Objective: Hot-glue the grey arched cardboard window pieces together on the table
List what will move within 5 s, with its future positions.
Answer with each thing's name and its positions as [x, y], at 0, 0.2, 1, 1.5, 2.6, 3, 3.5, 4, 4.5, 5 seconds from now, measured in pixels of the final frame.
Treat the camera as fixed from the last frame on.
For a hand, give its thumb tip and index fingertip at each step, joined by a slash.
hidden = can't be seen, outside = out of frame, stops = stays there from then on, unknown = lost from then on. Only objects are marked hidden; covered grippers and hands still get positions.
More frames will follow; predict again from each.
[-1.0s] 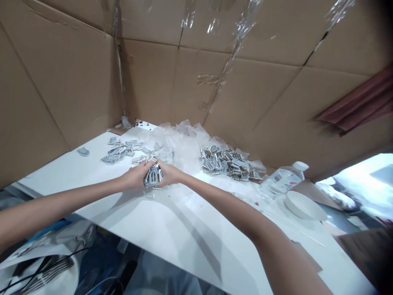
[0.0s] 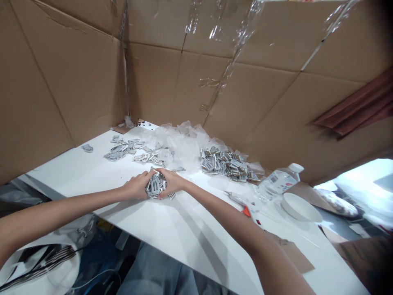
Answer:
small clear plastic bag: hidden hidden [190, 197] [198, 163] hidden hidden hidden hidden hidden hidden
grey arched window piece: hidden hidden hidden hidden [181, 175] [189, 200] [186, 198] stops
grey arched window piece: hidden hidden hidden hidden [172, 193] [172, 193] [170, 188] [197, 199] [197, 196] [197, 194]
left hand: [148, 196]/[157, 173] [147, 196]/[156, 175] [148, 182]/[150, 170] [145, 160]/[145, 159] [144, 164]/[144, 163] stops
right hand: [160, 198]/[155, 170] [165, 200]/[160, 171] [188, 187]/[182, 181] [188, 157]/[187, 157] [188, 179]/[185, 180] [189, 198]/[191, 198] [167, 196]/[166, 183] [198, 193]/[194, 191] [197, 195]/[189, 187] [162, 201]/[163, 185]

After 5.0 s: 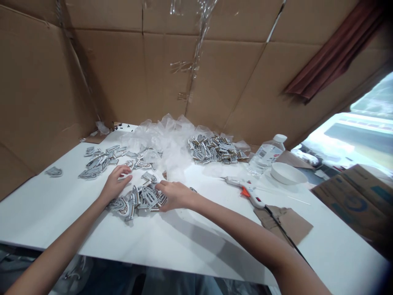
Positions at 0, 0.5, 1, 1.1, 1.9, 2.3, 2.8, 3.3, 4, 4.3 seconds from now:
grey arched window piece: [161, 197] [187, 192] [205, 197] [205, 197] [196, 195] stops
grey arched window piece: hidden hidden hidden hidden [179, 191] [213, 197] [209, 196] stops
grey arched window piece: hidden hidden hidden hidden hidden hidden hidden [142, 195] [164, 186] [221, 193]
right hand: [160, 211]/[157, 191] [187, 198]/[183, 186] [209, 204]/[201, 191] [207, 203]/[198, 187] [184, 203]/[173, 183] [220, 207]/[212, 192] [147, 214]/[151, 189] [143, 208]/[143, 189] [166, 200]/[161, 178] [227, 205]/[215, 184]

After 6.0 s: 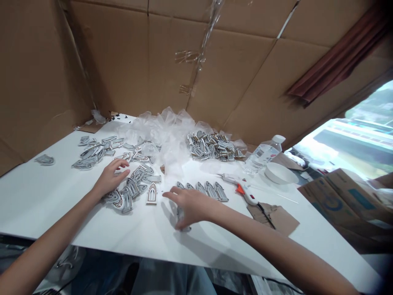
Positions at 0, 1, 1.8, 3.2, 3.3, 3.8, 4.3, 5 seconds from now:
grey arched window piece: [152, 194] [167, 199] [199, 221] stops
grey arched window piece: hidden hidden hidden [126, 200] [126, 200] [127, 202] [195, 200] [225, 226]
right hand: [175, 227]/[163, 195] [170, 213]/[164, 193] [208, 236]/[192, 204] [217, 237]/[200, 204] [212, 231]/[197, 198] [127, 212]/[122, 190] [197, 215]/[186, 187] [162, 191]/[158, 176]

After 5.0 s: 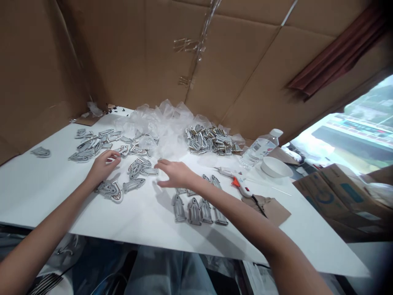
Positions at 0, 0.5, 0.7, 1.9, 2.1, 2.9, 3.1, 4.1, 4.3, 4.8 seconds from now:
grey arched window piece: hidden [143, 163] [174, 162] hidden hidden [230, 216] stops
stack of small translucent sheets: hidden hidden hidden hidden hidden hidden hidden hidden [274, 170] [210, 190]
left hand: [120, 159]/[120, 157] [120, 158]/[120, 157] [120, 159]/[120, 157] [186, 210]/[195, 194] [192, 214]/[198, 194] [187, 180]/[188, 172] [184, 181]/[184, 173] [185, 182]/[183, 172] [190, 183]/[188, 172] [208, 190]/[204, 193]
right hand: [159, 183]/[156, 168] [137, 169]/[143, 160] [169, 160]/[173, 163] [202, 198]/[196, 185] [205, 201]/[198, 187] [279, 163]/[282, 162] [274, 164]/[277, 163] unknown

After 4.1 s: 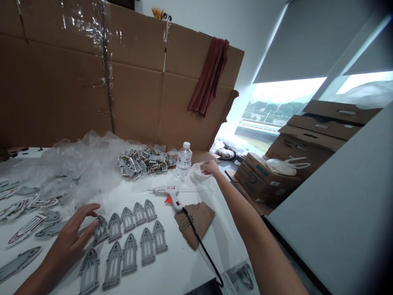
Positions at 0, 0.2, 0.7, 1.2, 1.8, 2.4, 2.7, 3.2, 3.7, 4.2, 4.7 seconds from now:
stack of small translucent sheets: hidden [189, 174] [121, 220] [117, 222] [116, 225] [114, 225] [109, 226] [106, 224] [106, 225] [113, 226] [112, 226]
small translucent sheet: hidden hidden hidden hidden hidden hidden [135, 208] [151, 203] [148, 206] hidden hidden
left hand: [96, 221]/[99, 207] [99, 221]/[101, 207] [118, 221]/[118, 226] [116, 222]/[111, 233] [116, 222]/[112, 232] [115, 221]/[111, 231] [112, 220]/[106, 230] [107, 216]/[103, 227] [108, 216]/[103, 227] [114, 224]/[108, 234] [113, 223]/[108, 234]

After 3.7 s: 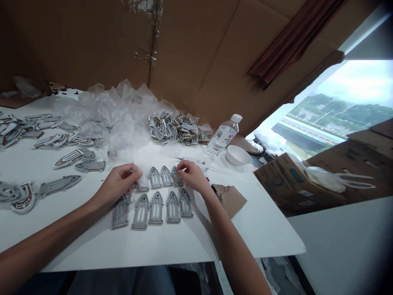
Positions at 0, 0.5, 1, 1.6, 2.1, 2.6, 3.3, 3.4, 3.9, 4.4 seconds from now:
stack of small translucent sheets: [140, 179] [147, 182] [146, 181] [146, 181] [149, 182] [144, 179] [148, 181] [148, 181] [124, 163] [124, 162]
left hand: [143, 171]/[137, 180] [149, 180]/[142, 188] [148, 180]/[142, 187] [148, 179]/[140, 187] [149, 181]/[142, 189] [147, 176]/[140, 185] [149, 177]/[145, 187] [149, 178]/[145, 187] [125, 155]/[125, 159] [125, 154]/[124, 160]
right hand: [181, 172]/[178, 172] [163, 170]/[164, 170] [172, 164]/[171, 165] [168, 171]/[165, 167] [153, 179]/[156, 181] [162, 167]/[163, 169] [153, 178]/[152, 173] [153, 178]/[152, 174] [161, 172]/[157, 169] [158, 174]/[154, 171]

